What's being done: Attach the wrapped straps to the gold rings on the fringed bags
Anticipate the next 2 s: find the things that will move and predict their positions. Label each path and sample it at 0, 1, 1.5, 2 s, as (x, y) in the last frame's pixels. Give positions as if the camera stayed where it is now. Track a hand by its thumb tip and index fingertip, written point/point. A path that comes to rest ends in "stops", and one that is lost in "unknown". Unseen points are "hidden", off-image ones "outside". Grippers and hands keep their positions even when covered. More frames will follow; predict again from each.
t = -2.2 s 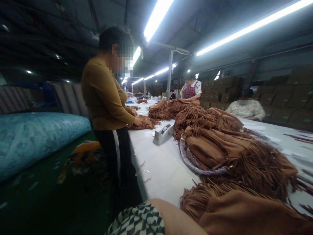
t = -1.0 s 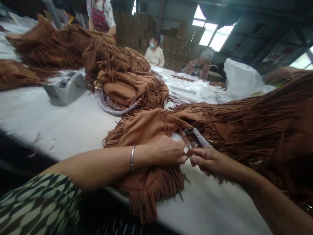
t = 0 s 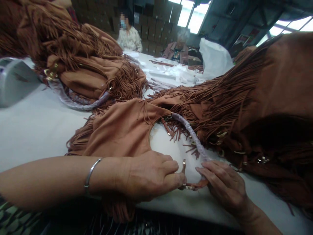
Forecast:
brown fringed suede bag: (122, 140) (124, 129) (95, 20) (107, 21)
plastic-wrapped strap: (193, 135) (209, 131) outside hidden
brown fringed suede bag: (276, 91) (276, 91) (276, 91) outside
left hand: (169, 185)/(182, 179) (153, 173)/(155, 158) outside (307, 42)/(263, 54)

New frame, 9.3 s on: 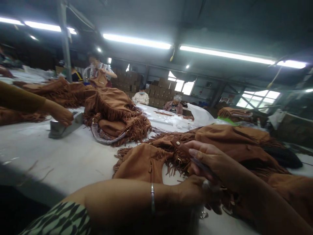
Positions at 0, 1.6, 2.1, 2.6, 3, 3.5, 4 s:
brown fringed suede bag: (139, 176) hidden (148, 188) (151, 184) (151, 178) (149, 174) (147, 179)
plastic-wrapped strap: (206, 180) (191, 179) (197, 185) (193, 183) (190, 179) (187, 177) (189, 179)
right hand: (187, 150)/(182, 153) (186, 148)/(184, 148) (184, 158)/(185, 156) (181, 160)/(184, 158) (175, 161)/(179, 160) (179, 157)/(180, 156) (178, 158)/(180, 162)

